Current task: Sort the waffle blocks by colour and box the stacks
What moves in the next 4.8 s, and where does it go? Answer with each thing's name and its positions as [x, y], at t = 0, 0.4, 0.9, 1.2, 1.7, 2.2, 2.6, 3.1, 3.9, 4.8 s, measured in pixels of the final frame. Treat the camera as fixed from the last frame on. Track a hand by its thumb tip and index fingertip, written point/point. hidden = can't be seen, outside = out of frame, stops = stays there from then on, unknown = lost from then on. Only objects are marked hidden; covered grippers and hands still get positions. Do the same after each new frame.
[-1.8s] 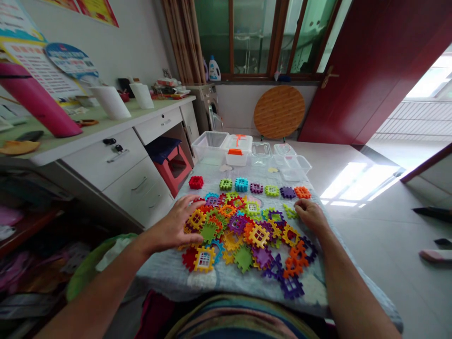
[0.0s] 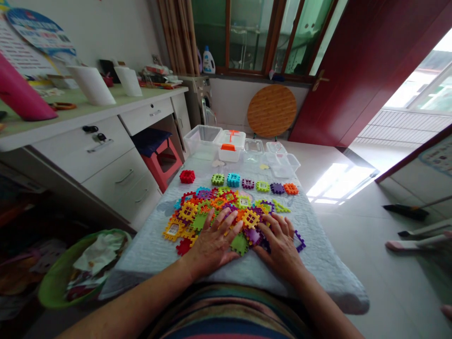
yellow waffle block: [250, 218] [250, 218] [250, 218] [250, 218] [251, 220] [270, 211] [270, 210] [262, 206] [230, 211] [215, 180]
left hand: [239, 258]/[244, 225] [218, 232]/[220, 210] [189, 202]/[191, 199] [186, 203]/[188, 199] [187, 204]/[187, 201] [187, 205]/[187, 201] [186, 206]/[187, 200] [186, 205]/[187, 200] [227, 222]/[230, 202] [215, 191]/[217, 179]
right hand: [256, 244]/[255, 226] [266, 218]/[263, 211] [268, 205]/[266, 199] [274, 206]/[272, 206] [247, 228]/[249, 214] [278, 208]/[279, 196] [270, 216]/[268, 201] [260, 214]/[257, 194] [264, 202]/[265, 185] [293, 207]/[293, 203]

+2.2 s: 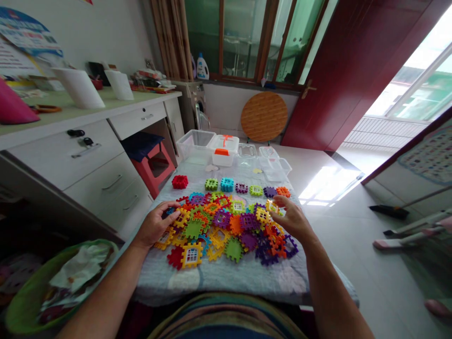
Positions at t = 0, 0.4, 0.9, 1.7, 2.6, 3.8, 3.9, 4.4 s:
yellow waffle block: [263, 216] [263, 214] [254, 210] [223, 217] [208, 186] [199, 182] stops
left hand: [179, 211]/[180, 207] [179, 212]/[179, 206] [178, 212]/[180, 206] [221, 227]/[223, 207] [208, 196]/[211, 184] [195, 191]/[200, 183] [195, 187]/[203, 176] [193, 231]/[200, 217]
right hand: [271, 212]/[272, 199] [264, 220]/[262, 205] [254, 219]/[250, 199] [257, 206]/[258, 189] [286, 211]/[285, 207] stops

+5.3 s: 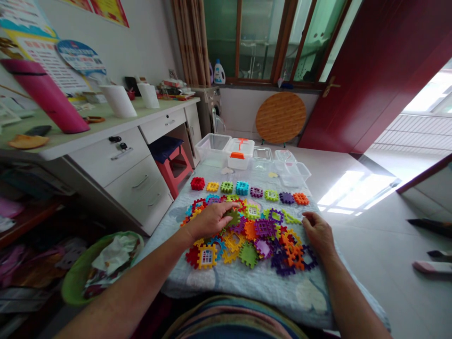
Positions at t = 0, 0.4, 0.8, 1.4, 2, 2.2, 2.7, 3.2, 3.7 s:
green waffle block: [232, 218] [234, 220] [234, 220] [234, 220] [236, 219] [236, 220] [238, 220] [238, 220] [234, 209]
left hand: [230, 219]/[241, 207] [211, 207]/[213, 205] [214, 211]/[214, 210] [224, 201]/[225, 196] [241, 222]/[239, 206] [241, 234]/[238, 211] [243, 230]/[240, 214] [238, 230]/[240, 214] [234, 217]/[237, 202]

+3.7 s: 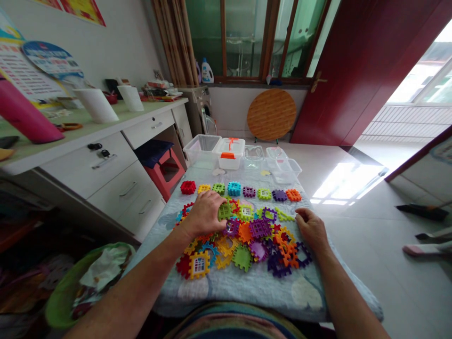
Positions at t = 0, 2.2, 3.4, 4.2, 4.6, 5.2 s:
green waffle block: [225, 211] [218, 186] stops
dark purple waffle block: hidden [285, 218] [284, 216] [288, 211] [280, 191] [278, 193]
left hand: [225, 220]/[228, 204] [188, 201]/[187, 198] [184, 204]/[185, 202] stops
right hand: [297, 216]/[294, 213] [294, 218]/[291, 215] [292, 216]/[287, 212] [285, 217]/[285, 204] [284, 198]/[279, 187] [282, 201]/[276, 188]

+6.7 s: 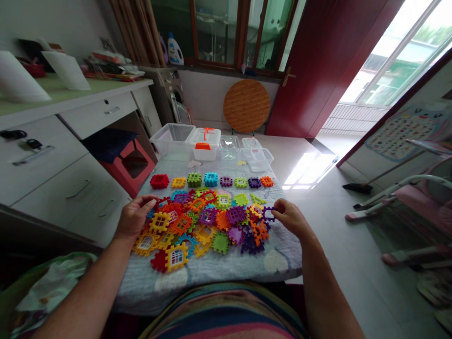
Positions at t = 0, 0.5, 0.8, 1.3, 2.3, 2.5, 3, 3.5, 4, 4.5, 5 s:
dark purple window waffle block: [268, 214] [271, 210] [270, 209] [270, 209] [270, 209] [270, 209] [270, 209] [272, 209] [271, 209] [271, 208] [255, 181]
dark purple lattice waffle block: [251, 245] [251, 245] [251, 245] [251, 230] [250, 217] [246, 224] [247, 226] [272, 206] [271, 206] [270, 205] [254, 180]
right hand: [272, 211]/[275, 212] [275, 218]/[273, 214] [260, 254]/[260, 226] [252, 230]/[250, 224] [256, 211]/[253, 210] [257, 213]/[256, 210] [248, 236]/[245, 221] [270, 211]/[273, 204] [267, 213]/[271, 205] [266, 210]/[270, 205] [258, 186]/[255, 176]

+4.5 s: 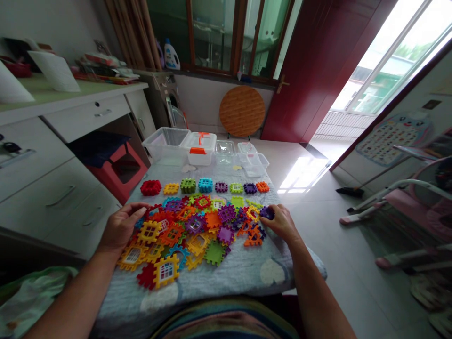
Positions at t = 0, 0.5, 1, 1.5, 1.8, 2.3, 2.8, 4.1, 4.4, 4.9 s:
dark purple window waffle block: [267, 215] [251, 187] stops
dark purple lattice waffle block: [266, 212] [250, 185] stops
purple lattice waffle block: [227, 215] [227, 215] [227, 215] [227, 215] [228, 215] [241, 200] [242, 206] stops
right hand: [262, 217]/[267, 211] [254, 192]/[250, 182] [252, 194]/[247, 183] [243, 206]/[237, 194] [232, 222]/[221, 207] [243, 196]/[242, 205] [237, 210]/[235, 197] [241, 198]/[241, 197] [241, 207]/[241, 197] [240, 209]/[239, 196]

